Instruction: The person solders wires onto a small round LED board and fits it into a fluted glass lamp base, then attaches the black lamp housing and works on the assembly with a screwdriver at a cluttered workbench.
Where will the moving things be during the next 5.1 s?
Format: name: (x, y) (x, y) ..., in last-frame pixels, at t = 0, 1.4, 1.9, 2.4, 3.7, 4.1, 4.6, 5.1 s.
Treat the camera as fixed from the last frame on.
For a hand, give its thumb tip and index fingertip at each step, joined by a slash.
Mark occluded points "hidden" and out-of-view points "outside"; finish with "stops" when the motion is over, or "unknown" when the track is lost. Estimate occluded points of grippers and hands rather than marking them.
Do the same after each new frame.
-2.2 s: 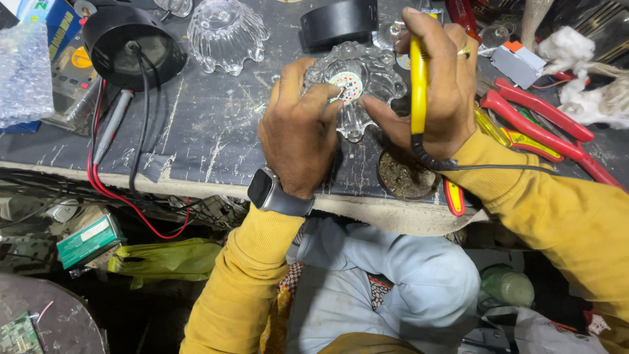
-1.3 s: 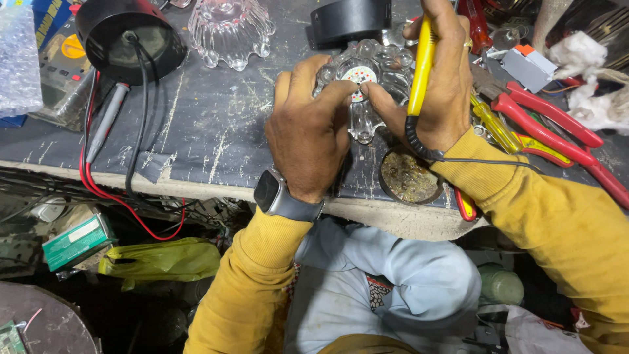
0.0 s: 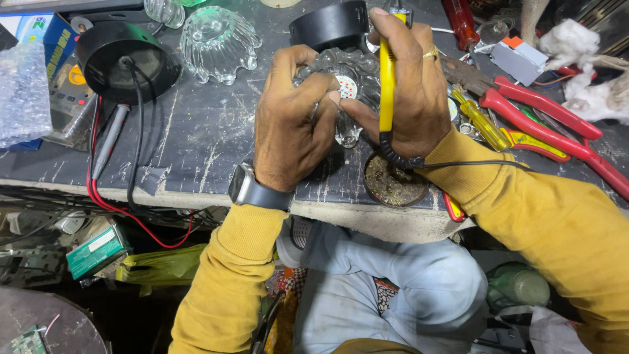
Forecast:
yellow soldering iron: (387, 77) (394, 65) (404, 61) (408, 62) (419, 59) (421, 60) (403, 60) (388, 64)
round white LED board with colored dots: (343, 88) (339, 87) (342, 88) (351, 91) hidden (348, 85) (338, 99) (328, 99)
fluted glass lamp shade: (344, 93) (343, 94) (348, 94) (353, 95) (352, 88) (354, 91) (343, 97) (332, 99)
left hand: (332, 98)/(332, 83) (334, 107)/(334, 92) (346, 105)/(345, 93) (341, 109)/(340, 82) (329, 109)/(334, 91) (337, 104)/(339, 73) (335, 111)/(329, 80) (327, 112)/(331, 95)
right hand: (335, 98)/(387, 18) (350, 87)/(393, 8) (359, 86)/(408, 8) (368, 92)/(417, 5) (378, 86)/outside (377, 88)/outside (354, 94)/(409, 5) (344, 94)/(386, 8)

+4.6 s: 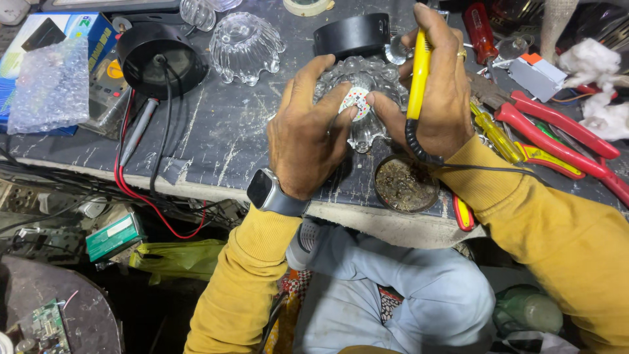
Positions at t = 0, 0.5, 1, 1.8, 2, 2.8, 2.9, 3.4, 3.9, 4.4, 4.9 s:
yellow soldering iron: (420, 69) (404, 71) (407, 71) (412, 67) (418, 68) (412, 69) (411, 69) (443, 76) (454, 75) stops
round white LED board with colored dots: (355, 102) (346, 101) (347, 101) (350, 99) (355, 99) (335, 109) (333, 110) (363, 105) (380, 103) hidden hidden
fluted glass lamp shade: (360, 100) (350, 101) (355, 100) (356, 98) (359, 98) (343, 103) (343, 104) (369, 102) (385, 99) (381, 102) (375, 103)
left hand: (352, 113)/(347, 84) (344, 114)/(349, 98) (349, 117)/(353, 108) (348, 115)/(347, 98) (348, 123)/(350, 85) (318, 116)/(328, 99) (323, 120)/(327, 105) (342, 124)/(356, 110) (354, 122)/(363, 107) (364, 128)/(367, 114) (359, 133)/(354, 125)
right hand: (371, 98)/(427, 18) (361, 98)/(405, 19) (365, 98)/(411, 22) (364, 97)/(415, 19) (380, 87)/(425, 15) (375, 96)/(414, 21) (372, 97)/(411, 23) (402, 89)/(457, 15) (414, 89)/(478, 14) (409, 88)/(473, 13) (407, 91)/(469, 15)

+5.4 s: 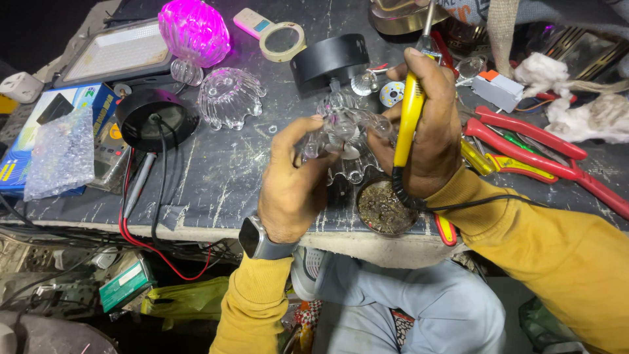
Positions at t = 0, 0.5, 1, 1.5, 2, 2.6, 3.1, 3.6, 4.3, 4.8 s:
yellow soldering iron: (410, 113) (441, 78) (431, 81) (423, 80) (415, 85) (395, 98) (377, 120) (370, 111) (375, 115) (377, 115)
round white LED board with colored dots: hidden hidden (338, 150) (337, 152) (329, 149) (333, 150) (324, 156) (321, 146) (331, 142) (332, 149)
fluted glass lamp shade: (349, 136) (358, 135) (345, 134) (343, 137) (341, 140) (337, 143) (330, 147) (329, 144) (338, 142) (340, 142)
left hand: (327, 160)/(329, 152) (339, 148)/(343, 137) (324, 151)/(326, 136) (328, 158)/(329, 146) (328, 164)/(326, 154) (322, 159)/(322, 142) (323, 171)/(317, 145) (313, 162)/(318, 150) (333, 154)/(331, 151) (334, 152)/(331, 140)
right hand: (371, 122)/(416, 58) (377, 114)/(456, 27) (392, 105)/(439, 31) (394, 103)/(427, 38) (390, 104)/(417, 44) (368, 127)/(392, 60) (351, 147)/(367, 79) (342, 137)/(357, 74) (351, 137)/(368, 75) (349, 140)/(371, 74)

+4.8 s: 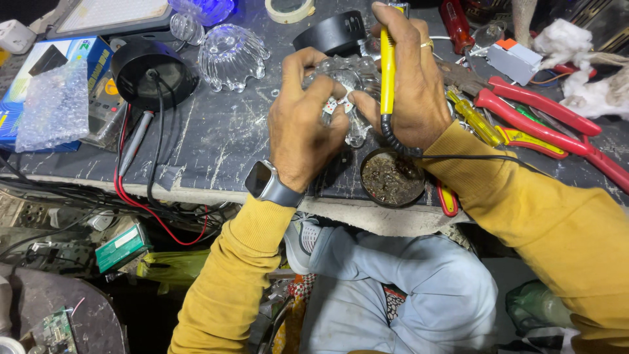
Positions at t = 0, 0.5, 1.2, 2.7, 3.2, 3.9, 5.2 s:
yellow soldering iron: (387, 67) (368, 69) (334, 76) (389, 157) (389, 153) (384, 152) (431, 158)
round white LED board with colored dots: (337, 104) (328, 98) (318, 100) (313, 97) stops
fluted glass lamp shade: (346, 96) (340, 97) (329, 98) (323, 94) stops
left hand: (339, 109)/(337, 94) (330, 105)/(332, 69) (322, 106)/(323, 77) (305, 104)/(312, 85) stops
right hand: (355, 98)/(386, 14) (345, 101)/(374, 15) (336, 99)/(355, 25) (403, 159)/(409, 133) (400, 157)/(404, 127) (396, 153)/(400, 125) (441, 158)/(438, 132)

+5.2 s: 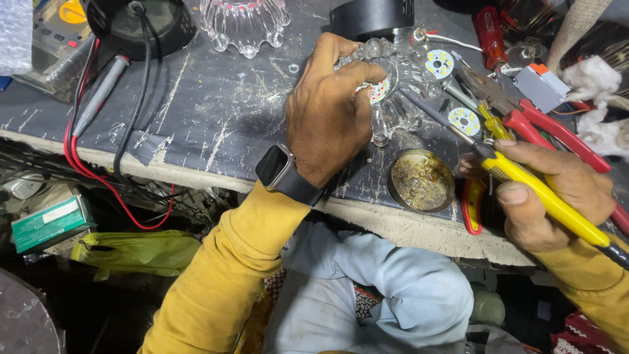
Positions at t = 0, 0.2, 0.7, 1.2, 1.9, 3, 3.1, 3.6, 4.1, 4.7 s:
yellow soldering iron: (526, 183) (529, 186) outside outside hidden hidden hidden outside hidden hidden
round white LED board with colored dots: (374, 88) (374, 90) (388, 89) (394, 93) (402, 98) (375, 95) (377, 100) (400, 99) (414, 88) (403, 76)
fluted glass lamp shade: (386, 88) (387, 90) (402, 89) (405, 89) (409, 90) (379, 88) (380, 90) (404, 93) (414, 98) (402, 94)
left hand: (363, 91)/(380, 71) (365, 93)/(380, 72) (383, 100)/(399, 60) unknown
right hand: (509, 180)/(500, 150) (511, 186)/(516, 146) outside outside outside (392, 117)/(405, 97) (396, 109)/(412, 100) (422, 91)/(449, 81) (424, 97)/(444, 80) (410, 93)/(458, 29)

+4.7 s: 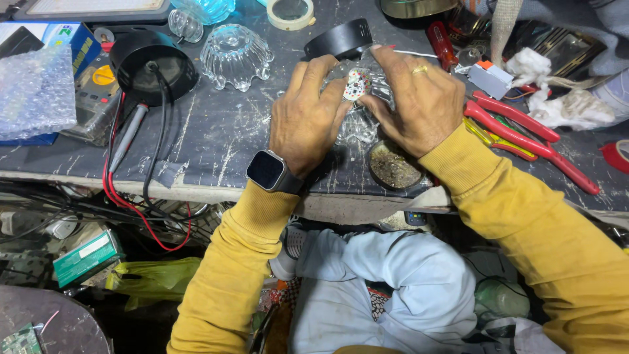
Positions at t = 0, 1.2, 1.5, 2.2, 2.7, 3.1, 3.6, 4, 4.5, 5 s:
round white LED board with colored dots: (355, 86) (355, 94) (354, 97) (349, 91) (353, 92) (350, 108) hidden hidden hidden hidden
fluted glass lamp shade: (357, 98) (359, 96) (358, 97) (351, 99) (357, 100) (349, 117) (349, 115) (338, 94) (323, 96) hidden
black round lamp housing: (338, 41) (338, 41) (338, 41) (338, 41) (338, 41) (338, 41) (347, 48) (346, 57) (347, 43) (327, 83)
left hand: (349, 105)/(344, 81) (343, 101)/(343, 90) (340, 101)/(342, 92) (338, 97)/(344, 77) (346, 107)/(347, 81) (329, 112)/(335, 100) (321, 123)/(320, 111) (329, 109)/(305, 76) (341, 126)/(319, 47) (334, 110)/(331, 78)
right hand: (362, 96)/(380, 48) (370, 102)/(377, 81) (368, 107)/(373, 95) (361, 102)/(366, 82) (365, 101)/(371, 83) (419, 58)/(438, 34) (377, 75)/(362, 25) (385, 68)/(389, 22) (379, 62)/(408, 7) (353, 152)/(376, 71)

